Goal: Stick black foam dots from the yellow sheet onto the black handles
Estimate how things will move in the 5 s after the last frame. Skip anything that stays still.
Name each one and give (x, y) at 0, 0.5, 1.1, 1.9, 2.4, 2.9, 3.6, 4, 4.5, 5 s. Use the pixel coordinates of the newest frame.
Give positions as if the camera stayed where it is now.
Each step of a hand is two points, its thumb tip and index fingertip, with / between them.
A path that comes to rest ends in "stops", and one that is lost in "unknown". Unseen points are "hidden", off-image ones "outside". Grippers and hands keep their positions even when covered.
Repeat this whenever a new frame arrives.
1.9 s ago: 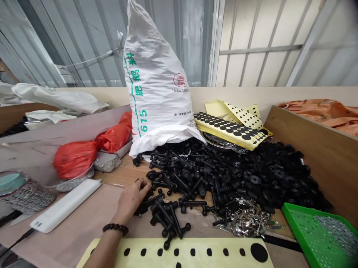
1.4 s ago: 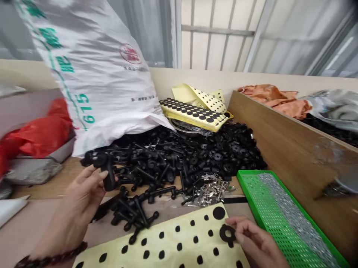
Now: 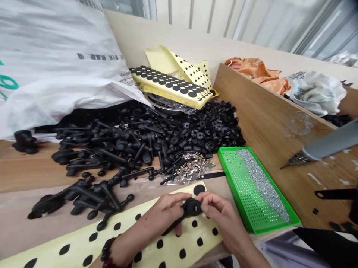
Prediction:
black foam dot with center hole: (194, 207) (194, 207) (193, 208) (188, 212) hidden hidden hidden hidden hidden hidden
left hand: (186, 210)/(199, 201) (188, 205)/(197, 205) (195, 204)/(195, 204) (192, 212)/(194, 209) unknown
right hand: (200, 205)/(205, 212) (201, 206)/(205, 212) (200, 207)/(203, 214) (196, 211)/(186, 203) (200, 226)/(196, 218) (205, 211)/(200, 215) (206, 194)/(201, 194) (208, 191)/(203, 192) (207, 191)/(204, 197) (206, 191)/(203, 193)

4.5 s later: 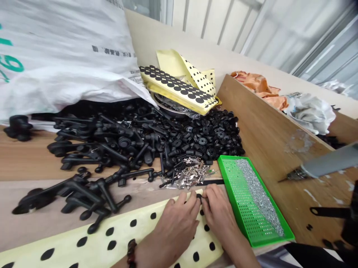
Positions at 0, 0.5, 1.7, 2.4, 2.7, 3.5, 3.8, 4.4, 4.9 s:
black plastic crank handle: hidden hidden (89, 188) (109, 194) (150, 217) (173, 231) stops
black foam dot with center hole: (199, 197) (200, 197) (198, 212) (190, 224) (193, 224) (190, 219) (188, 219) stops
left hand: (197, 218)/(199, 201) (198, 217)/(199, 200) (94, 204)/(103, 186) (89, 219)/(92, 186) (142, 256)/(151, 247) (182, 217)/(189, 207) (181, 209)/(190, 208) (177, 214)/(184, 209) (182, 213)/(189, 222)
right hand: (206, 199)/(203, 204) (205, 199)/(202, 200) (208, 213)/(208, 221) (201, 221)/(202, 228) (204, 220)/(205, 227) (200, 217)/(204, 223) (197, 219)/(201, 224) stops

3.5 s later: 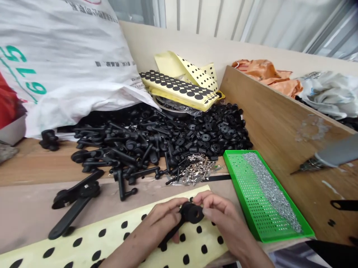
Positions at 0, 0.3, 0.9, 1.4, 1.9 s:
left hand: (185, 211)/(194, 202) (183, 204)/(194, 203) (181, 208)/(189, 204) (185, 207)/(193, 216) (192, 211)/(193, 211)
right hand: (203, 211)/(207, 216) (201, 213)/(205, 218) (199, 213)/(204, 218) (200, 213)/(204, 219) (198, 214)/(200, 220)

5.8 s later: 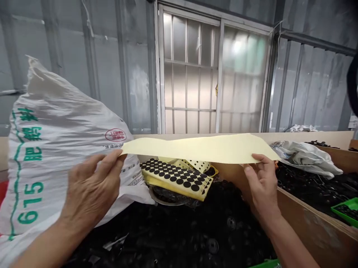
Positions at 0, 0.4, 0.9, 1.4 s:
yellow backing sheet with small black dots: (199, 148) (177, 153) (184, 165) (184, 165)
left hand: (122, 166)/(130, 154) (157, 169)/(156, 165) (150, 182)/(154, 173) unknown
right hand: (247, 167)/(252, 156) (210, 169)/(207, 161) (203, 174)/(203, 171) (187, 202)/(186, 194)

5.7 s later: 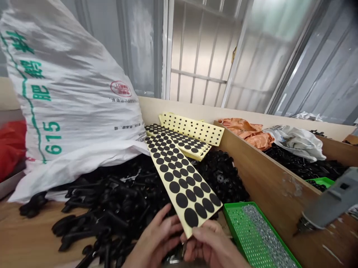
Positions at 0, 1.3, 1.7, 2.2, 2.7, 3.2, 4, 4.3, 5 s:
yellow sheet full of black foam dots: (179, 175) (179, 206) (179, 208) (178, 211) (176, 214) (174, 218) (172, 221) (170, 223) (185, 262)
left hand: (174, 211)/(177, 202) (179, 238)/(178, 221) (179, 242)/(179, 226) (175, 244)/(177, 230) (171, 248)/(175, 232) (162, 247)/(171, 232) (159, 260)/(169, 245) outside/(170, 253) outside
right hand: (192, 227)/(184, 239) (219, 260)/(210, 259) (221, 263)/(211, 257) outside outside outside outside outside (203, 241)/(196, 229)

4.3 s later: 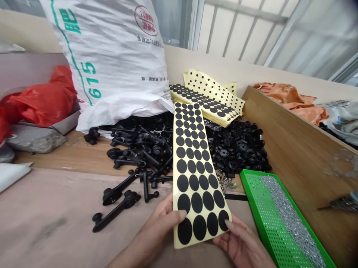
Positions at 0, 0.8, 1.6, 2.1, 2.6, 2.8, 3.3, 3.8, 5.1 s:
yellow sheet full of black foam dots: (194, 167) (206, 194) (205, 199) (217, 196) (228, 197) (231, 195) (224, 192) stops
black foam dot with center hole: hidden hidden hidden hidden (191, 238) (197, 231) (189, 246) (189, 246) (181, 238)
left hand: (188, 209)/(192, 187) (162, 262)/(179, 222) (161, 244)/(175, 208) (156, 244)/(174, 209) (171, 248)/(186, 228) (179, 248)/(194, 230) (175, 250)/(187, 237) (173, 251)/(185, 235) (123, 220)/(127, 202)
right hand: (225, 220)/(215, 211) (222, 187)/(214, 178) (233, 184)/(230, 170) (278, 172)/(270, 159) (279, 179)/(277, 174) (283, 178)/(287, 171) (204, 226)/(195, 230) (195, 229)/(186, 228) (185, 236)/(187, 245)

